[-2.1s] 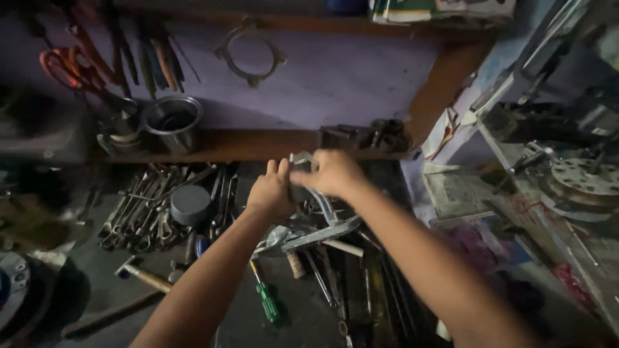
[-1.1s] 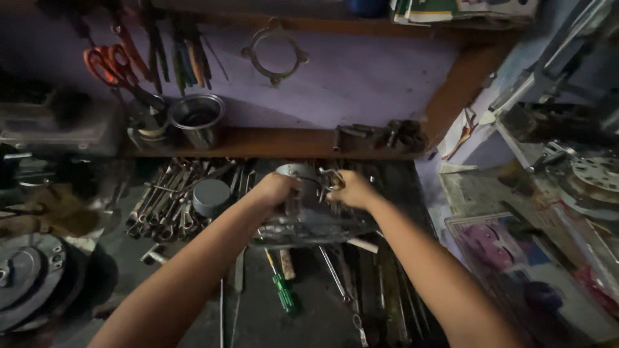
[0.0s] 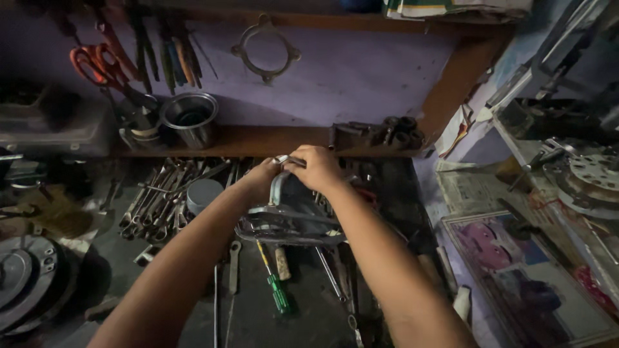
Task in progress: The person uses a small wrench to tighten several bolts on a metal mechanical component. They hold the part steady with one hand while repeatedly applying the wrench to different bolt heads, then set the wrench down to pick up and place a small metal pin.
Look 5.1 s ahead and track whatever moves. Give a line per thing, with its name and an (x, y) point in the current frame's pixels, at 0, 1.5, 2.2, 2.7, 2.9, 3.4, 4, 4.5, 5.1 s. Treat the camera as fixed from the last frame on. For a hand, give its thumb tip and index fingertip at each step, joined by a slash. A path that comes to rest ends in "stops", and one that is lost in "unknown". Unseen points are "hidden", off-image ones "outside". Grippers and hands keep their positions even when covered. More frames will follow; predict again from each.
grey fan motor with wire guard: (290, 208) (285, 223) (287, 221) (285, 222) (289, 222) (290, 223) (281, 220) (289, 225) (298, 224)
silver offset ring wrench: (311, 167) (307, 175) (311, 172) (308, 174) (308, 164) (316, 153) (313, 174) (311, 152) (322, 156)
left hand: (283, 191)/(289, 165) (278, 207)/(275, 172) (284, 214)/(278, 174) (284, 215)/(277, 172) (281, 214)/(274, 174) (279, 214)/(277, 177) (267, 207)/(262, 169) (282, 221)/(278, 175) (283, 220)/(285, 181)
right hand: (286, 167)/(289, 160) (281, 175)/(292, 170) (286, 178)/(294, 176) (277, 172)/(291, 175) (281, 150)/(282, 168) (294, 173)/(295, 170) (283, 173)/(290, 183) (290, 178)/(290, 175) (302, 178)/(301, 177)

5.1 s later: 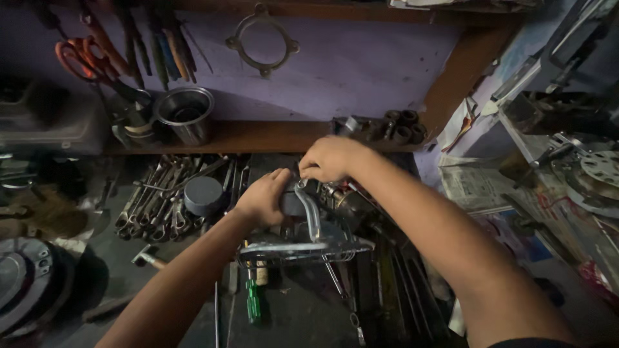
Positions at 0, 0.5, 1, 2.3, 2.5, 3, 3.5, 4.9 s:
grey fan motor with wire guard: (302, 224) (301, 219) (302, 227) (300, 222) (300, 223) (315, 236) (311, 230) (305, 232)
silver offset ring wrench: (327, 154) (345, 168) (327, 148) (337, 207) (334, 175) (335, 156) (345, 159) (322, 149)
left hand: (287, 221)/(288, 180) (280, 206)/(285, 172) (293, 221)/(296, 183) (290, 215)/(287, 173) (288, 220)/(286, 177) (304, 222)/(312, 187) (298, 223)/(302, 186) (295, 226)/(300, 186)
right hand: (306, 177)/(305, 176) (312, 165)/(316, 178) (311, 184)/(314, 181) (299, 178)/(309, 197) (302, 168)/(315, 183) (317, 194)/(328, 192) (318, 189)/(325, 188) (309, 189)/(314, 184)

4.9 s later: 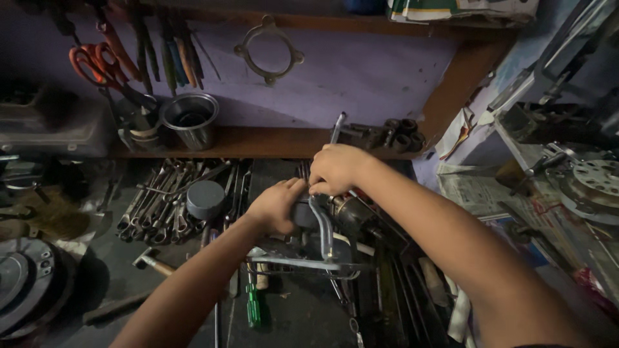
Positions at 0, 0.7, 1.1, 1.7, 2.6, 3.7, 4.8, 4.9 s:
grey fan motor with wire guard: (309, 237) (310, 234) (306, 225) (301, 221) (303, 227) (307, 234) stops
silver offset ring wrench: (328, 155) (349, 193) (361, 192) (359, 174) (346, 175) (337, 156) (340, 163) (338, 162)
left hand: (299, 230)/(305, 191) (295, 223)/(302, 189) (291, 216)/(294, 181) (284, 212)/(289, 175) (286, 221)/(291, 182) (299, 227)/(300, 191) stops
right hand: (314, 194)/(319, 189) (316, 181)/(327, 199) (340, 206)/(360, 191) (340, 179)/(354, 181) (330, 177)/(334, 180) (321, 184)/(320, 181) stops

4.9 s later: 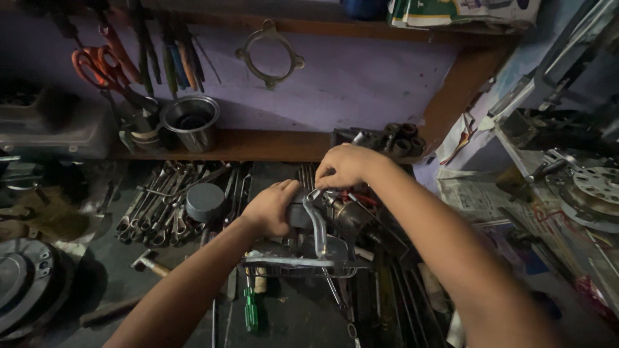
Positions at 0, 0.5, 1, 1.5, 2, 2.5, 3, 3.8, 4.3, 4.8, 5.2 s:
grey fan motor with wire guard: (305, 236) (308, 237) (306, 228) (297, 224) (298, 223) (296, 225) stops
silver offset ring wrench: (336, 166) (341, 167) (344, 190) (324, 178) (326, 177) (325, 185) (327, 185) (323, 183) (329, 192) (334, 176) (329, 162)
left hand: (296, 229)/(300, 191) (301, 233)/(305, 189) (290, 218)/(295, 183) (284, 213)/(287, 174) (285, 211)/(286, 177) (290, 213)/(292, 175) (288, 217)/(290, 177) (290, 219)/(292, 180) (286, 219)/(286, 182) (289, 227)/(286, 188) (286, 225)/(286, 191)
right hand: (320, 188)/(318, 183) (324, 188)/(322, 185) (317, 186)/(325, 198) (291, 178)/(303, 180) (299, 184)/(306, 179) (292, 179)/(306, 177) (294, 183)/(304, 184) (295, 180)/(306, 182) (292, 193)/(299, 188) (300, 181)/(307, 185) (301, 188)/(303, 190)

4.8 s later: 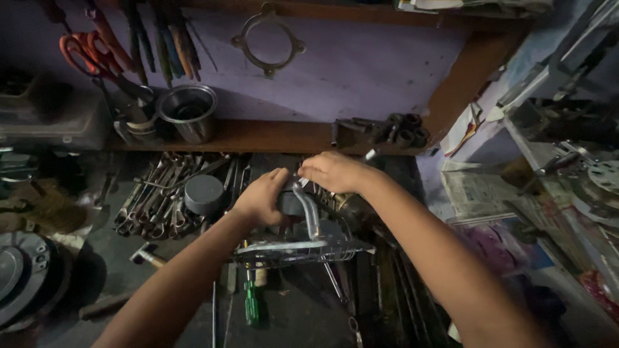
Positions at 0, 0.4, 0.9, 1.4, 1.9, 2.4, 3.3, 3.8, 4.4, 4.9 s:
silver offset ring wrench: (337, 169) (331, 155) (325, 155) (328, 194) (341, 161) (335, 162) (338, 160) (350, 185) (355, 170) (329, 156)
left hand: (290, 220)/(287, 181) (287, 219)/(287, 184) (286, 222)/(287, 182) (280, 211)/(282, 169) (281, 217)/(281, 172) (293, 223)/(295, 184) (292, 226)/(296, 185) (296, 225)/(295, 187) (295, 226)/(297, 184) (294, 232)/(298, 188)
right hand: (301, 173)/(309, 178) (302, 181)/(304, 183) (296, 182)/(296, 181) (297, 173)/(304, 186) (305, 175)/(307, 173) (310, 184)/(312, 181) (309, 188)/(318, 187) (312, 186)/(320, 193) (319, 183)/(326, 188) (308, 195)/(315, 190)

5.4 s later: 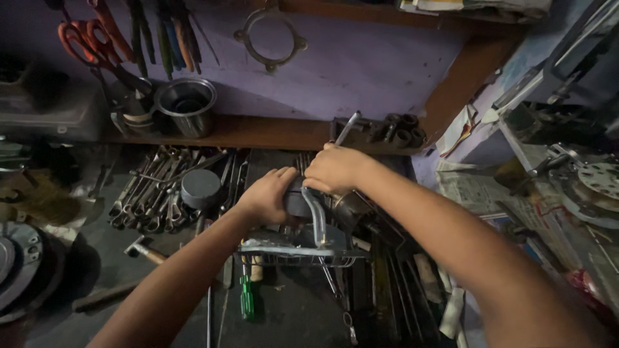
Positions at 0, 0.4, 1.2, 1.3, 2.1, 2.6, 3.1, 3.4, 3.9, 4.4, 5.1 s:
silver offset ring wrench: (332, 151) (329, 150) (343, 167) (343, 171) (337, 195) (319, 194) (351, 168) (346, 164) (351, 181) (337, 179) (332, 156)
left hand: (299, 226)/(298, 180) (296, 222)/(296, 174) (297, 218)/(293, 170) (297, 219)/(293, 171) (290, 212)/(290, 171) (280, 206)/(280, 168) (303, 226)/(304, 182) (303, 230)/(306, 186) (294, 221)/(294, 180) (290, 220)/(284, 180) (293, 226)/(293, 184)
right hand: (308, 187)/(322, 183) (308, 190)/(318, 176) (303, 180)/(317, 176) (302, 181)/(316, 178) (305, 178)/(314, 179) (291, 170)/(297, 178) (312, 185)/(312, 179) (321, 191)/(315, 186) (325, 177)/(328, 174) (316, 181)/(317, 186) (318, 175)/(316, 174)

